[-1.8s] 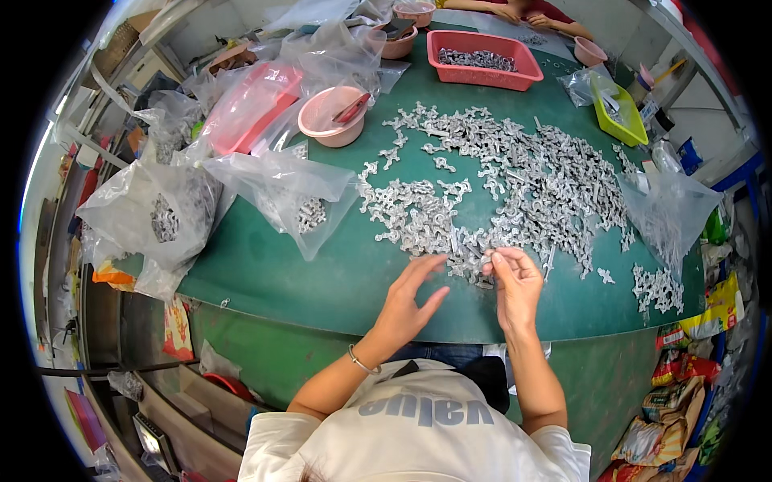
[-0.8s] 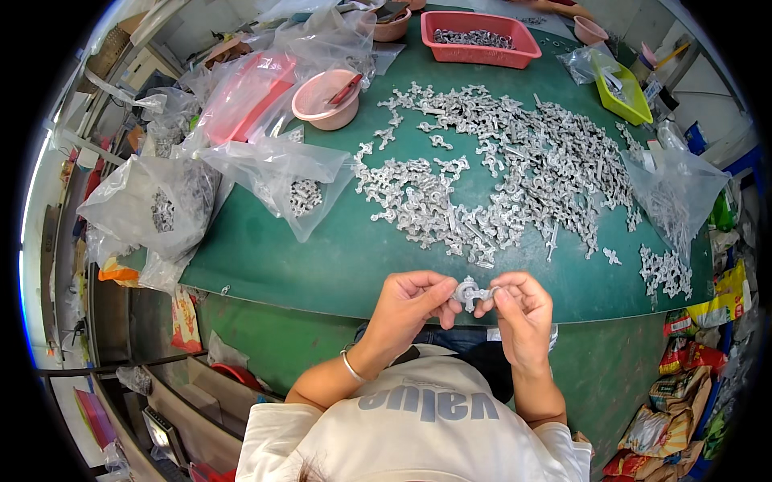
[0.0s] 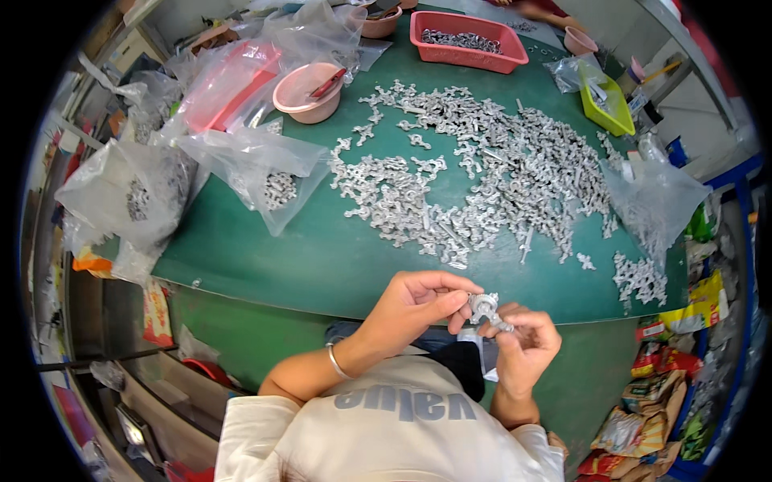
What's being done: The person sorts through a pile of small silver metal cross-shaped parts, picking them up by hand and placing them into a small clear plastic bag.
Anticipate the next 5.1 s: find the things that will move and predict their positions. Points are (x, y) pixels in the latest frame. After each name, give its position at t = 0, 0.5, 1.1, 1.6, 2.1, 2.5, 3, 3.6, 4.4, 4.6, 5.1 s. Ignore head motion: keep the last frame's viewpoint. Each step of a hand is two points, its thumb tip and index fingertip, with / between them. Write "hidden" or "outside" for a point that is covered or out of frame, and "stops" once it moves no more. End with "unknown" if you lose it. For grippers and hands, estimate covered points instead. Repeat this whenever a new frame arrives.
silver metal cross: (486, 311) (503, 324) (502, 323) (501, 329) (501, 332) (501, 318) (501, 318) (499, 317) (394, 291) hidden hidden
thin metal file: hidden hidden hidden hidden hidden hidden hidden hidden (455, 249) (459, 257) (468, 279)
left hand: (463, 292)/(479, 293) (484, 300)/(502, 302) (483, 301)/(500, 304) (486, 304)/(499, 310) (491, 306)/(505, 311) (487, 297)/(492, 306) (485, 298)/(491, 298) (483, 299)/(492, 293) (403, 286)/(407, 269) (429, 297)/(443, 268) (403, 234)/(399, 213)
right hand: (494, 330)/(506, 319) (497, 350)/(518, 338) (499, 352)/(521, 338) (483, 361)/(514, 347) (478, 364)/(512, 349) (510, 342)/(521, 335) (538, 327)/(522, 326) (541, 328)/(519, 324) (442, 249)/(443, 238) (440, 261)/(409, 262) (483, 254)/(464, 277)

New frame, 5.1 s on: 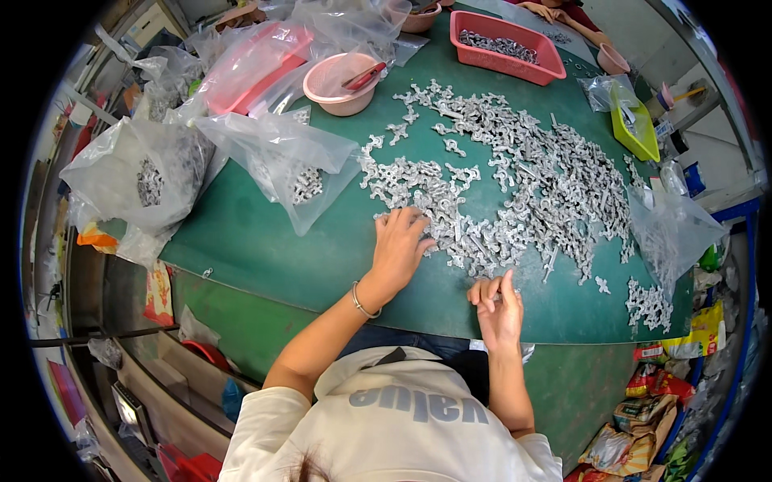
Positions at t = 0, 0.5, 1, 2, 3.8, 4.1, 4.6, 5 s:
thin metal file: (495, 295) (490, 267) (516, 321) hidden (501, 327) (507, 336) (510, 350) (512, 363)
silver metal cross: hidden hidden (491, 286) (317, 249) (317, 258) stops
silver metal cross: hidden hidden hidden hidden (459, 307) (466, 313) (482, 327) (492, 341)
left hand: (430, 242)/(429, 221) (437, 227)/(435, 222) (470, 284)/(480, 275) (312, 250)/(316, 234) (445, 294)/(440, 300) (452, 292)/(447, 306) (469, 297)/(464, 313) (493, 304)/(476, 322)
right hand: (511, 272)/(491, 294) (486, 270)/(483, 254) (493, 302)/(487, 310) (468, 243)/(472, 232) (478, 310)/(473, 321) (494, 312)/(483, 331) (493, 338)/(493, 340) (496, 376)/(502, 353)

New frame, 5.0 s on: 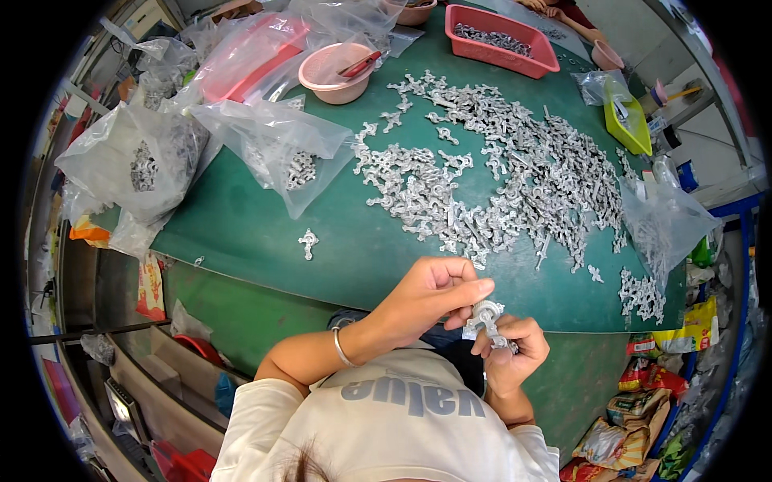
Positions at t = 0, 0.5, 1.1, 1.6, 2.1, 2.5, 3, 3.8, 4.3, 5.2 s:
thin metal file: (508, 343) (509, 353) hidden hidden hidden hidden hidden (526, 380) stops
silver metal cross: (487, 321) (488, 326) (506, 333) (508, 342) (509, 343) (522, 341) (524, 351) (518, 353) (513, 352) (511, 349)
left hand: (488, 283)/(471, 302) (491, 287)/(469, 310) (493, 328)/(506, 316) (493, 337)/(508, 321) (496, 339)/(512, 323) (507, 330)/(522, 325) (513, 328)/(526, 335) (511, 327)/(526, 334) (509, 323)/(522, 333) (498, 347)/(525, 327)
right hand: (492, 356)/(497, 335) (485, 367)/(496, 343) (514, 358)/(513, 354) (511, 377)/(513, 362) (509, 374)/(514, 362) (558, 364)/(531, 362) (538, 388)/(523, 375) (495, 382)/(511, 381) (482, 381)/(503, 378) (490, 373)/(508, 376)

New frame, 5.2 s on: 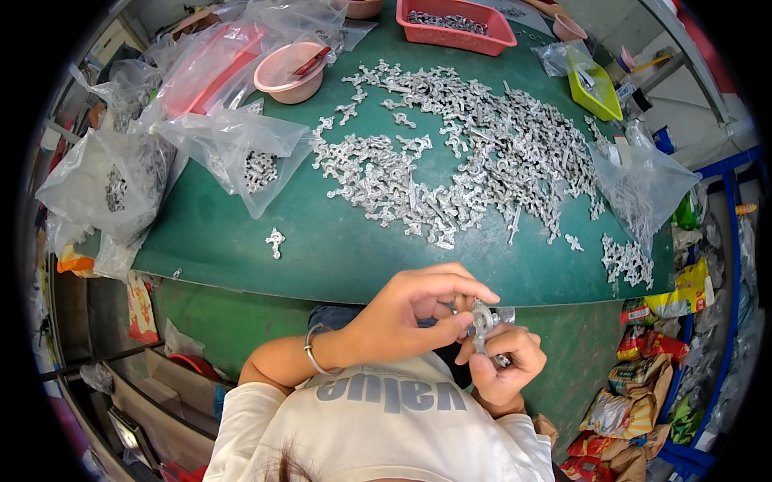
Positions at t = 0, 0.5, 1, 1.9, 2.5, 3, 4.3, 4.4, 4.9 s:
thin metal file: (497, 358) (498, 366) (514, 361) (503, 358) (522, 354) (528, 349) hidden hidden hidden
silver metal cross: (480, 324) (477, 329) (487, 328) (483, 328) (488, 327) (481, 333) (467, 333) (466, 342) (470, 371)
left hand: (465, 323)/(492, 299) (461, 324)/(485, 307) (466, 318)/(485, 308) (472, 297)/(490, 308) (462, 312)/(480, 303) (445, 336)/(464, 308) (441, 351)/(437, 334) (439, 358)/(436, 346) (441, 381)/(442, 384)
right hand: (461, 352)/(482, 354) (456, 358)/(483, 359) (480, 349)/(501, 360) (467, 364)/(485, 356) (503, 347)/(511, 342) (513, 336)/(514, 331) outside/(449, 416) outside/(445, 416) (394, 470)/(434, 426)

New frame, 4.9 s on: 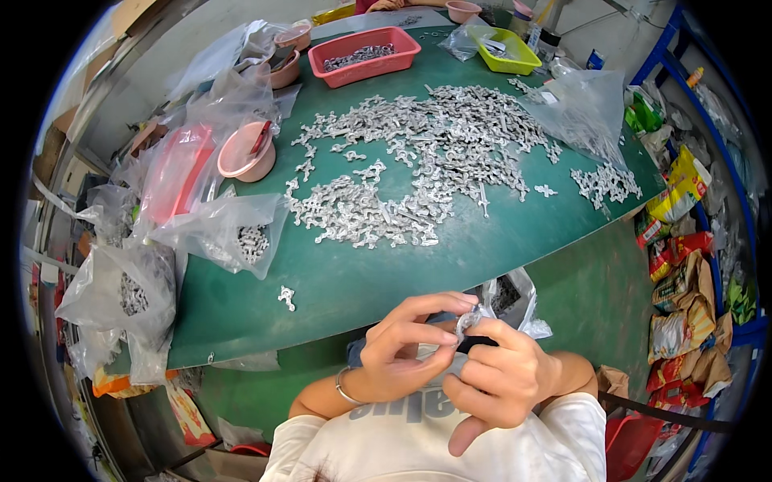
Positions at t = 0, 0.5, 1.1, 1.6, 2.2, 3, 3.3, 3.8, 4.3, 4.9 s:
thin metal file: hidden (554, 378) (504, 297) (463, 239) (462, 251) (474, 290) hidden hidden hidden hidden
silver metal cross: (472, 319) (480, 345) (467, 308) (433, 252) (431, 256) (450, 266) (450, 269) (447, 269) (445, 279) (460, 262)
left hand: (454, 342)/(447, 336) (472, 361)/(467, 349) (452, 329)/(450, 307) (411, 271)/(416, 238) (418, 272)/(423, 232) (430, 260)/(453, 249) (430, 265)/(453, 253) (431, 271)/(446, 251) (431, 275)/(437, 258) (431, 264)/(443, 258)
right hand: (444, 440)/(461, 382) (512, 373)/(521, 362) (473, 326)/(469, 314) (443, 255)/(436, 228) (446, 264)/(446, 240) (441, 303)/(453, 285) (443, 299)/(451, 288) (448, 299)/(448, 288) (453, 315)/(439, 305) (482, 261)/(490, 252)

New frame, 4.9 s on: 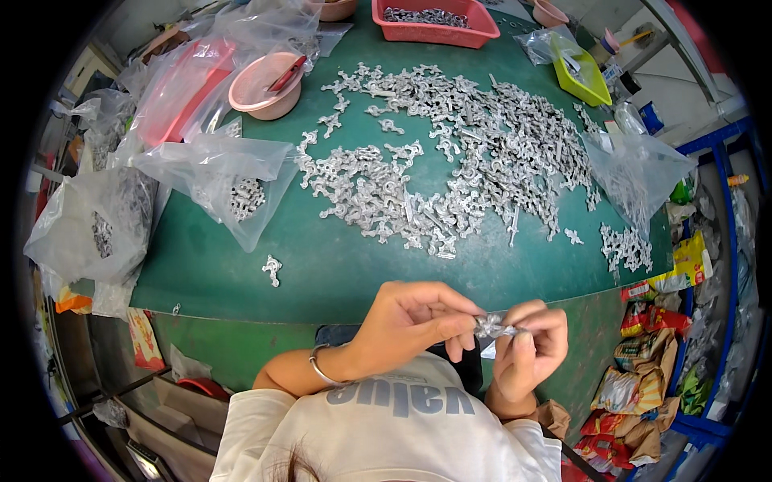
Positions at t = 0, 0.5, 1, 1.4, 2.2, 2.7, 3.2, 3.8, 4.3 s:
thin metal file: hidden hidden hidden hidden (558, 223) hidden hidden (442, 221) (442, 221)
silver metal cross: (493, 327) (484, 315) (479, 314) (473, 315) (554, 176) (596, 130) hidden hidden hidden
silver metal cross: hidden hidden hidden hidden hidden hidden hidden (488, 219) (457, 272)
left hand: (463, 320)/(476, 314) (460, 299)/(465, 313) (457, 295)/(464, 306) (452, 294)/(461, 302) (401, 265)/(406, 255) (367, 252)/(368, 245) (387, 255)/(387, 229) (402, 276)/(403, 246) (427, 285)/(432, 273)
right hand: (516, 335)/(525, 323) (520, 312)/(510, 305) (510, 317)/(498, 300) (491, 325)/(491, 309) (565, 185)/(561, 178) (590, 133)/(591, 132) (460, 222)/(459, 202) (492, 217)/(485, 220) (473, 273)/(466, 262)

